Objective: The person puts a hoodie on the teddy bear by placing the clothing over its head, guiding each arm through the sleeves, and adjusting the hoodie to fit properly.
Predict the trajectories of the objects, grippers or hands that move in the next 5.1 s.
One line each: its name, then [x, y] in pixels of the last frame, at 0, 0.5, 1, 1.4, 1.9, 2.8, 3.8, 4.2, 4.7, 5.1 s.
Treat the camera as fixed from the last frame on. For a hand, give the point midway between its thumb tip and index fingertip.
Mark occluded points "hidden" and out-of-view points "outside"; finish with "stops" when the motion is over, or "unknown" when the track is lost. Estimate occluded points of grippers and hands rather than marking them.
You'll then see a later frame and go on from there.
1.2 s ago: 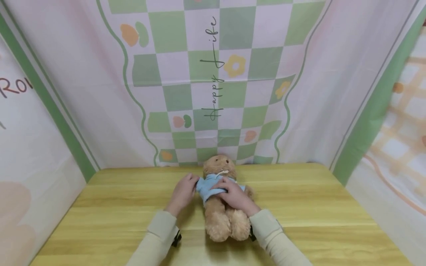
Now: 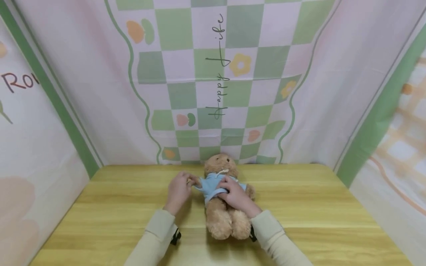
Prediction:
tan teddy bear: [224, 195] [223, 194] [221, 195] [222, 193] [219, 191] [218, 191] [216, 190] [219, 190] [217, 189] [215, 189]
left hand: [204, 181] [208, 179] [197, 179] [200, 178] [204, 176] [205, 179] [208, 178] [224, 185] stops
right hand: [224, 193] [222, 190] [223, 195] [222, 195] [251, 176] [247, 183] [248, 177] [250, 182] [248, 185] [250, 178]

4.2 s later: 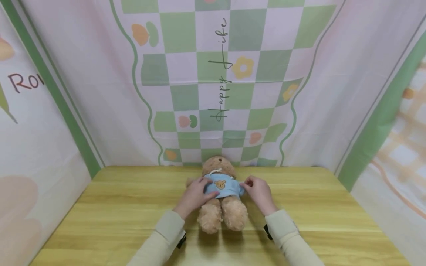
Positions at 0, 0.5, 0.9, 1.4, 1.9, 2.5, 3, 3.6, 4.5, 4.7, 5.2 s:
left hand: [225, 187] [223, 186] [222, 187] [229, 192] [230, 192] [227, 184] [206, 183] stops
right hand: [251, 185] [249, 187] [251, 180] [246, 184] [251, 176] [250, 179] [243, 194] [248, 192] [253, 185] [250, 187] [254, 185]

